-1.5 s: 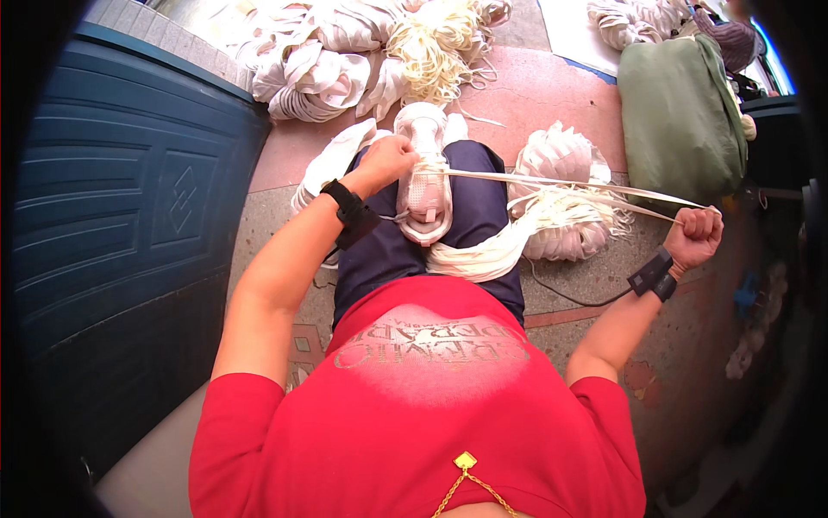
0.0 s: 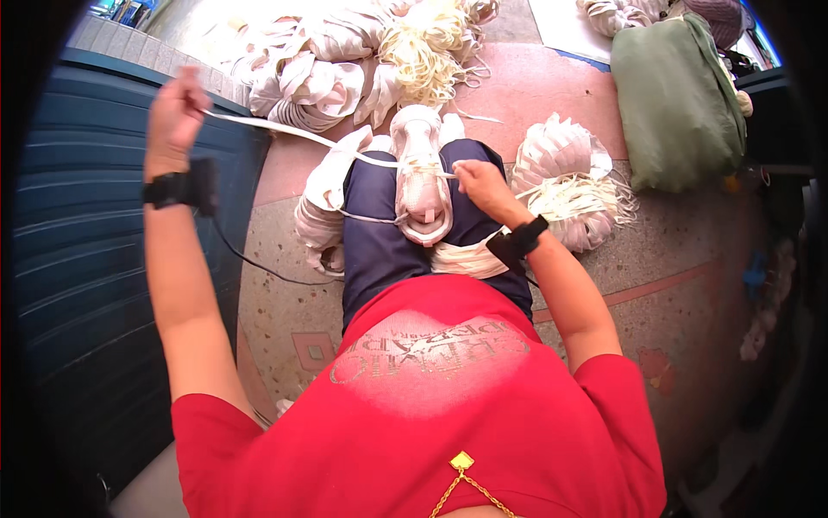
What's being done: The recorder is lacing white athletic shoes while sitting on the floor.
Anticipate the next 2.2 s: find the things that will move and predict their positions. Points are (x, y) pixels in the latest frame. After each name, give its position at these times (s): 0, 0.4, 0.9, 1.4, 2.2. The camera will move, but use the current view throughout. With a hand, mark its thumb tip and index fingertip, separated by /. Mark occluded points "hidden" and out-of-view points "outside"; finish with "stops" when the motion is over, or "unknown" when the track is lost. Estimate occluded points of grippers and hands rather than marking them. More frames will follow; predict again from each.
flat white shoelace: (388, 163) (428, 175) (427, 172) (438, 174) (440, 172)
left hand: (195, 72)/(200, 73) (420, 179)/(416, 176) (407, 184)/(404, 181) (429, 180)/(419, 179) (424, 178)/(417, 160)
right hand: (458, 167)/(455, 173) (454, 182)/(458, 188) (450, 179)/(450, 179) (450, 209)/(446, 202) (449, 201)/(443, 192)

